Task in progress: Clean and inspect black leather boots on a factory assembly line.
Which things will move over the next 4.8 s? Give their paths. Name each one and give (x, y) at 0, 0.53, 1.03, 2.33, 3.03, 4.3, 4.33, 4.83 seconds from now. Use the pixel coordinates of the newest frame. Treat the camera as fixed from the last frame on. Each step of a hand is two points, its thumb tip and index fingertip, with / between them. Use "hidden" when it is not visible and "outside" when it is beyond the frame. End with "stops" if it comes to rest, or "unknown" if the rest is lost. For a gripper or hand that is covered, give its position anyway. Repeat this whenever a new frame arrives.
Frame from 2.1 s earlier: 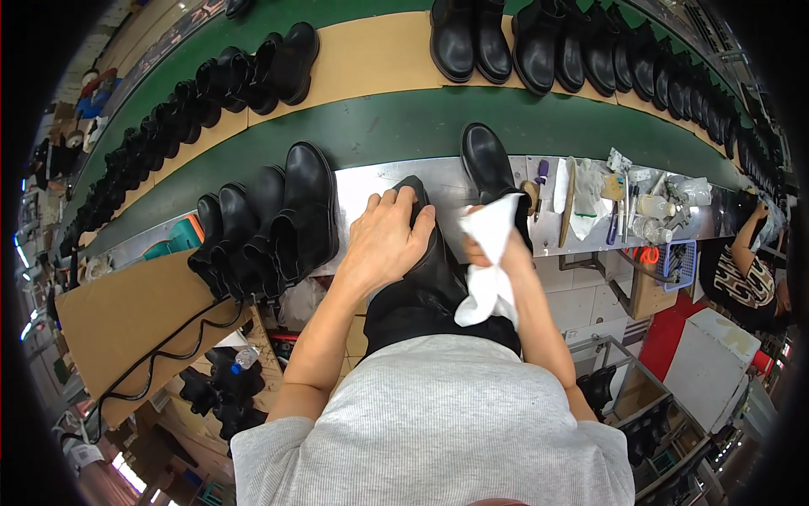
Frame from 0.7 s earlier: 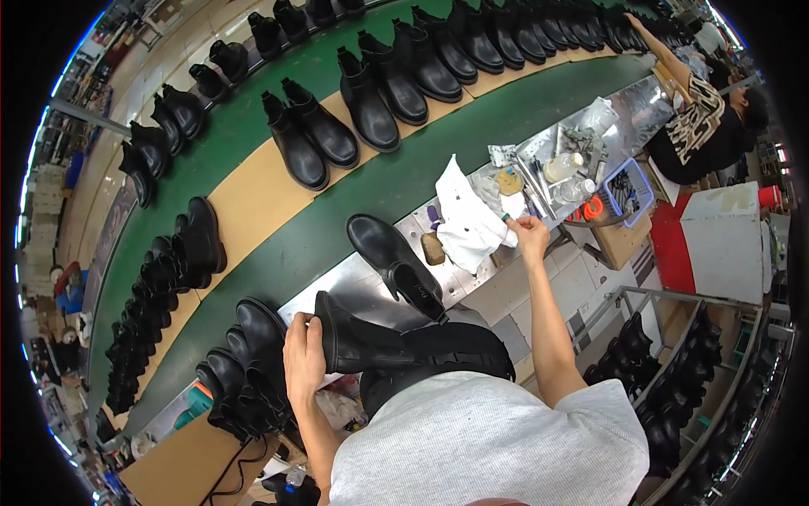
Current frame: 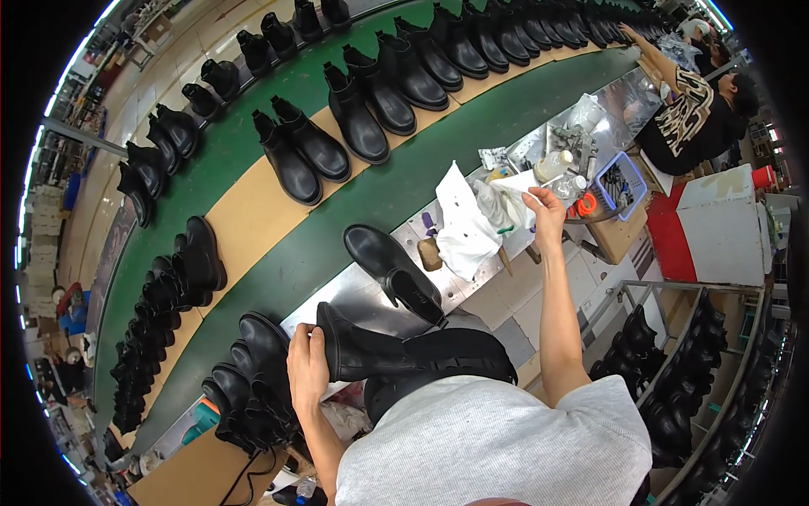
black leather ankle boot: (358, 350) (357, 349) hidden (357, 348) (341, 337) (279, 325) (281, 328) (310, 304)
stained white cloth: (516, 196) (518, 202) (530, 209) (473, 266) (406, 357) (484, 214) stops
right hand: (524, 199)/(528, 192) (518, 204)/(515, 193) (551, 191)/(550, 179) (444, 258)/(431, 238) (368, 357)/(361, 331) (448, 270)/(436, 254) (443, 259)/(433, 251) (425, 255)/(425, 255)

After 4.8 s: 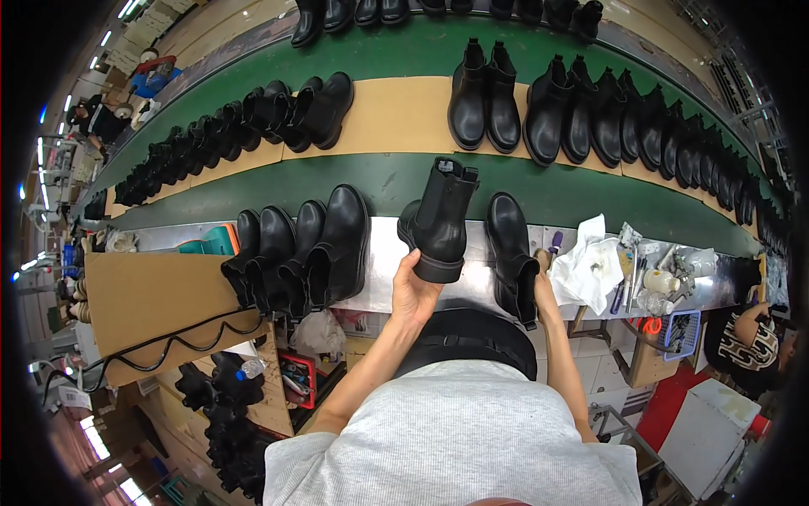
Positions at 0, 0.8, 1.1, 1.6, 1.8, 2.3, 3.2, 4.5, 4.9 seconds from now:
black leather ankle boot: (437, 224) (431, 279) (433, 276) (425, 298) (428, 299) (436, 298) stops
pointed wooden stick: (581, 319) (581, 319) (581, 319) (580, 356) (516, 321) (458, 327) (456, 326) (488, 307) (483, 313)
left hand: (414, 251)/(429, 236) (428, 331)/(401, 261) (416, 269)/(410, 258) (415, 281)/(414, 286) (421, 282)/(419, 291) (433, 284)/(427, 291) (429, 281)/(425, 296) stops
right hand: (536, 262)/(528, 261) (582, 253)/(586, 246) (597, 308)/(608, 305) (575, 345)/(580, 336) (527, 339)/(525, 320) (451, 330)/(461, 328) (456, 329)/(471, 330) (458, 329)/(464, 322) (454, 331)/(460, 323)

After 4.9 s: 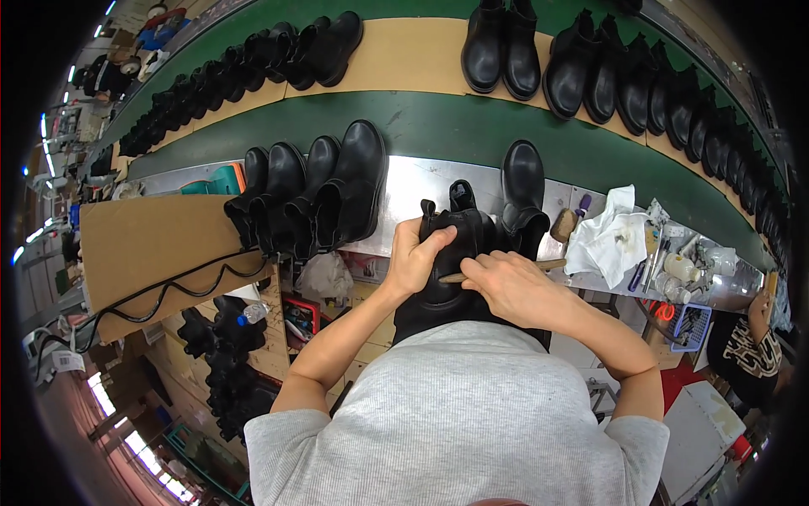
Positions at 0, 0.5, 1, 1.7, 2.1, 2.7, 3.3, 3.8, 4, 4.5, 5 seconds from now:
black leather ankle boot: (458, 248) (440, 232) (432, 179) stops
black leather ankle boot: (523, 196) (523, 196) (515, 196) (477, 231) (478, 236) (483, 239) (481, 238) (483, 240) (484, 243) (482, 227) (488, 234)
pointed wooden stick: (506, 269) (563, 230) (560, 221) (482, 281) (477, 283) (478, 286) (486, 289) (484, 291) (479, 290) (476, 277) (497, 274)
left hand: (448, 230)/(441, 247) (420, 223)/(419, 230) (511, 266)/(504, 190) (453, 219)/(469, 229) (457, 223)/(473, 236) (463, 229)/(477, 241) (461, 228)/(475, 241) (466, 231)/(479, 240) (470, 235)/(479, 247) (471, 231)/(476, 240) (488, 227)/(485, 244)
right hand: (472, 286)/(478, 278) (538, 245)/(550, 227) (547, 197)/(545, 204) (484, 280)/(496, 288) (475, 284)/(495, 295) (477, 283)/(494, 300) (485, 289)/(493, 297) (484, 289)/(495, 305) (480, 289)/(493, 304) (480, 280)/(489, 297) (494, 280)/(500, 297)

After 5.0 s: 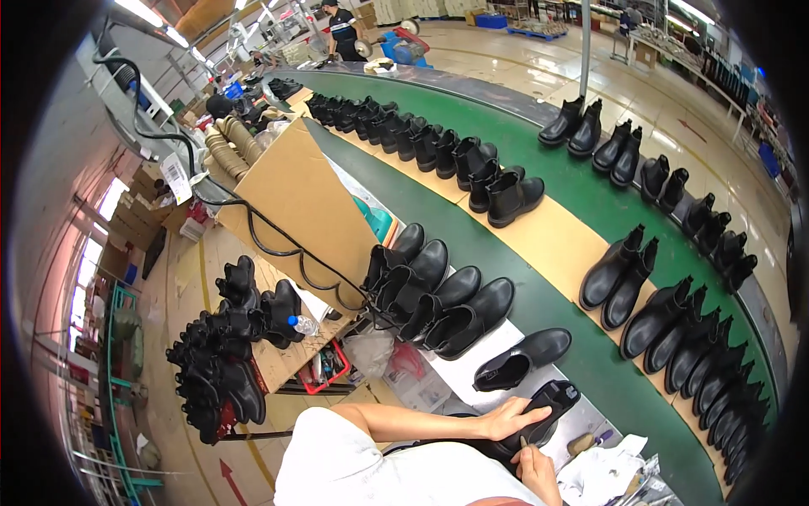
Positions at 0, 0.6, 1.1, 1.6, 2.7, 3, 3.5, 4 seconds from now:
left hand: (545, 412)/(529, 423) (550, 412)/(532, 422) (545, 410)/(530, 419) (551, 411)/(533, 424) (540, 403)/(541, 411) (543, 413)/(542, 410) (552, 413)/(538, 418) (559, 419)/(543, 422)

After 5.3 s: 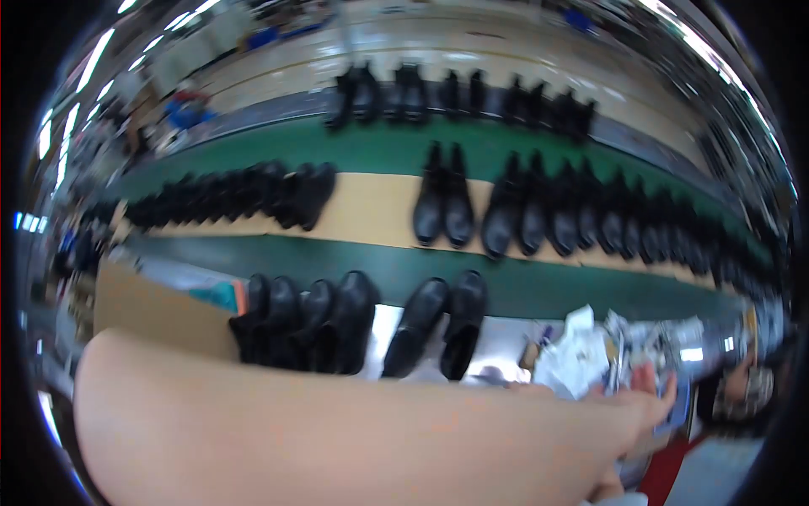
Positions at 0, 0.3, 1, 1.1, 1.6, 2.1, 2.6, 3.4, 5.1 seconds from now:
black leather ankle boot: (464, 323) (464, 323) (464, 323) (464, 336) (484, 331) (465, 379) (462, 381) (472, 356) (482, 332)
pointed wooden stick: hidden hidden (501, 374) (514, 371) (504, 364) (468, 408) (454, 411) (505, 358) (493, 341)
left hand: (541, 412)/(551, 394) (505, 441)/(517, 424) (450, 360)/(453, 343) (442, 336)/(441, 321) (473, 318)/(470, 301) (450, 366)/(452, 358) (456, 374)/(456, 369) (478, 317)/(470, 315) (463, 321)/(472, 333)
right hand: (500, 399)/(508, 395) (493, 397)/(495, 398) (506, 383)/(507, 379) (506, 379)/(510, 369) (469, 381)/(507, 341) (471, 409)/(478, 412) (454, 411)/(468, 422) (505, 366)/(510, 373) (495, 350)/(502, 353)

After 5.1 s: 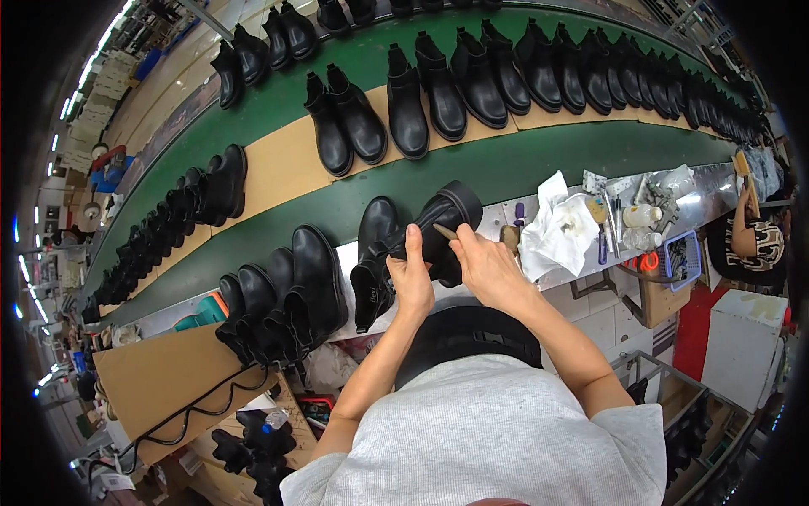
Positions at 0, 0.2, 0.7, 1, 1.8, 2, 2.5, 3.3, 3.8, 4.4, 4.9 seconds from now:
black leather ankle boot: (377, 253) (377, 253) (377, 253) (377, 253) (377, 253) (377, 253) (378, 256) (368, 235) (375, 222) (372, 244) (373, 241)
black leather ankle boot: (439, 230) (436, 230) (439, 232) (443, 232) (459, 239) (458, 228) (454, 241) (454, 241) (454, 241) (454, 241) (402, 243)
pointed wooden stick: (453, 237) (448, 236) (455, 239) (456, 237) (511, 241) (513, 212) (496, 230) (501, 240) (496, 239) (433, 249) hidden
left hand: (408, 226)/(427, 235) (407, 229)/(425, 237) (410, 232)/(428, 238) (410, 231)/(429, 237) (463, 246)/(466, 245) (488, 308)/(484, 296) (369, 305)/(361, 296) (317, 202)/(319, 217) (340, 212)/(340, 218) (418, 297)/(396, 279) (422, 273)/(388, 264)
right hand: (457, 245)/(469, 245) (453, 245)/(466, 248) (460, 247)/(470, 252) (460, 245)/(468, 253) (525, 252)/(522, 261) (521, 220)/(518, 229) (488, 233)/(497, 237) (492, 244)/(501, 243) (488, 258)/(497, 248) (435, 262)/(440, 259) (563, 209)/(571, 194)

